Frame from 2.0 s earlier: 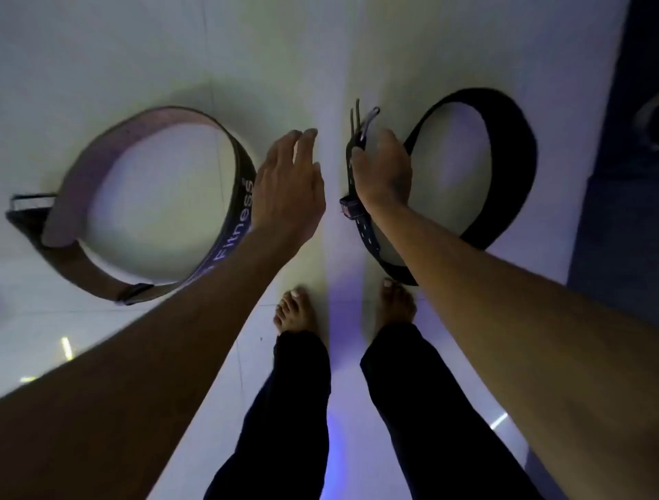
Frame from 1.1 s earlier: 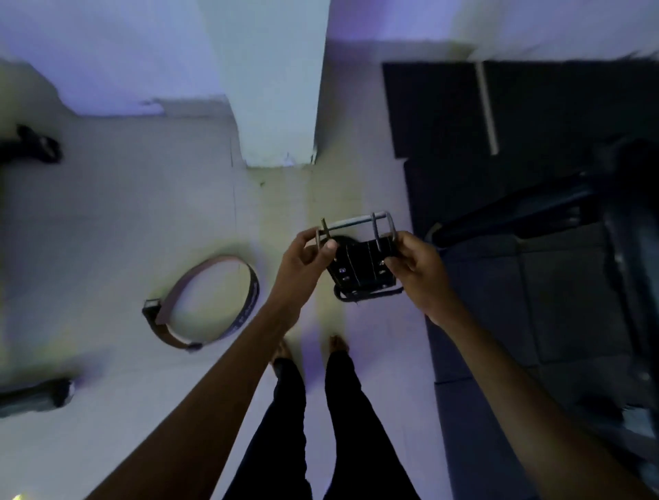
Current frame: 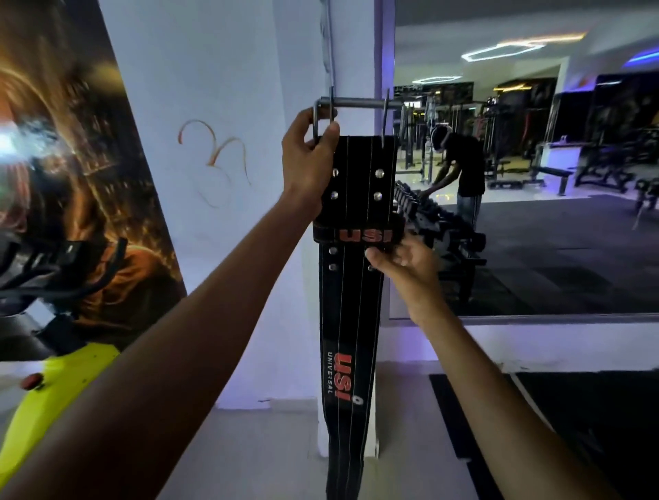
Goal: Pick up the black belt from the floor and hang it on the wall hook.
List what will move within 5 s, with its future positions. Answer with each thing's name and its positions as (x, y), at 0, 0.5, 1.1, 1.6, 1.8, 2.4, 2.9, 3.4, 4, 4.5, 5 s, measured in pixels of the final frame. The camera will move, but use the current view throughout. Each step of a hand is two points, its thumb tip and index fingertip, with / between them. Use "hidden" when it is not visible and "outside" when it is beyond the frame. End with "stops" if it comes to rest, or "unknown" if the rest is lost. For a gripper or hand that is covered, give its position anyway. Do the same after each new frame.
black USI weightlifting belt: (349, 330) (337, 296) (327, 294) (327, 286) (336, 272) (350, 294) (350, 306) (342, 317) (354, 309) (364, 263) (340, 209)
left hand: (332, 128)/(335, 118) (297, 93)/(298, 81) (289, 102)/(288, 88) (301, 101)/(303, 103) (301, 161)/(317, 179) (336, 272)/(340, 270) (348, 350)/(353, 345) (307, 162)/(294, 125) (323, 169)/(330, 156) (333, 144)/(333, 136) (321, 110)/(320, 108)
right hand: (369, 256)/(374, 238) (343, 276)/(353, 279) (340, 310)/(345, 304) (328, 88)/(332, 89) (337, 73)/(342, 78) (363, 97)/(367, 96) (359, 110)/(363, 110) (347, 154)/(369, 154) (369, 155)/(364, 157) (369, 130)/(368, 129) (350, 100)/(351, 96)

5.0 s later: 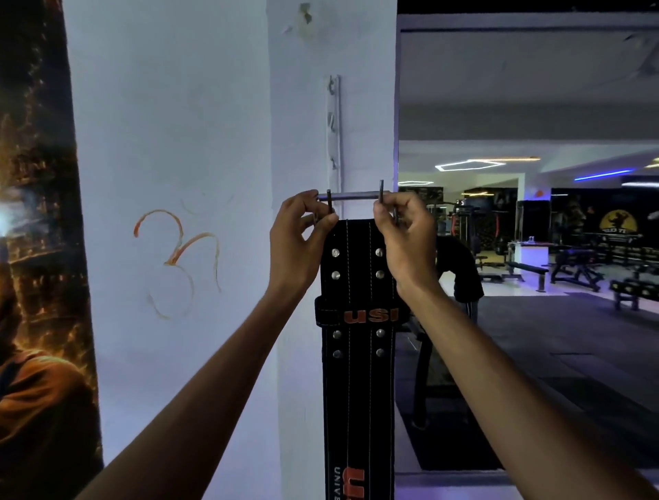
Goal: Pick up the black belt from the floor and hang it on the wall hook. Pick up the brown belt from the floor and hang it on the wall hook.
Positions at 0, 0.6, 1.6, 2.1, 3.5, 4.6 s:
black USI weightlifting belt: (358, 387) (337, 281) (333, 273) (329, 277) hidden hidden
left hand: (330, 217)/(330, 214) (318, 199)/(313, 192) (317, 214)/(315, 211) (315, 230)/(298, 223) outside unknown
right hand: (377, 206)/(380, 201) (354, 195)/(367, 181) (347, 206)/(355, 196) (351, 216)/(360, 195) outside unknown

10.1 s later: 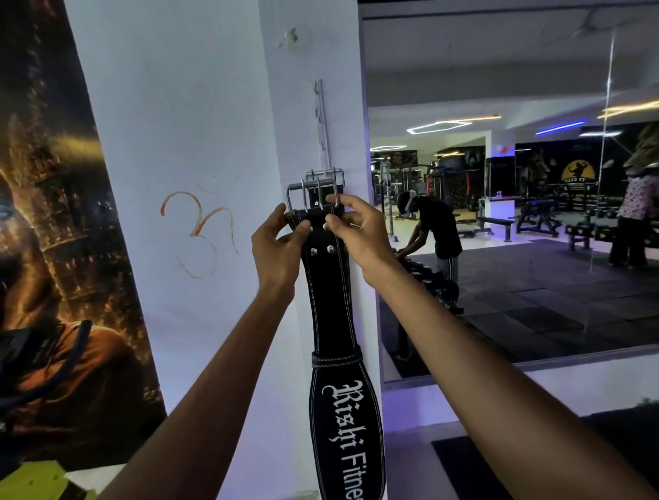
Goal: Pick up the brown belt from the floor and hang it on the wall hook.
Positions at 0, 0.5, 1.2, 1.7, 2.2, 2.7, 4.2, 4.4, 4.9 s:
brown and black Rishi Fitness belt: (340, 371) (357, 354) (359, 367) (362, 377) (363, 399) (380, 372) (331, 214) (332, 210) (334, 215)
left hand: (306, 226)/(287, 208) (340, 334)/(340, 315) (349, 361)/(348, 343) (336, 326)/(336, 320) (326, 231)/(320, 207) (350, 214)/(354, 185) (316, 120)/(314, 127) (318, 118)/(315, 125) (318, 127)/(314, 131)
right hand: (329, 219)/(332, 196) (354, 202)/(352, 185) (362, 210)/(363, 192) (365, 223)/(367, 203) (359, 236)/(366, 222) (372, 207)/(369, 196) (322, 117)/(328, 106) (324, 115)/(329, 104) (323, 123)/(327, 113)

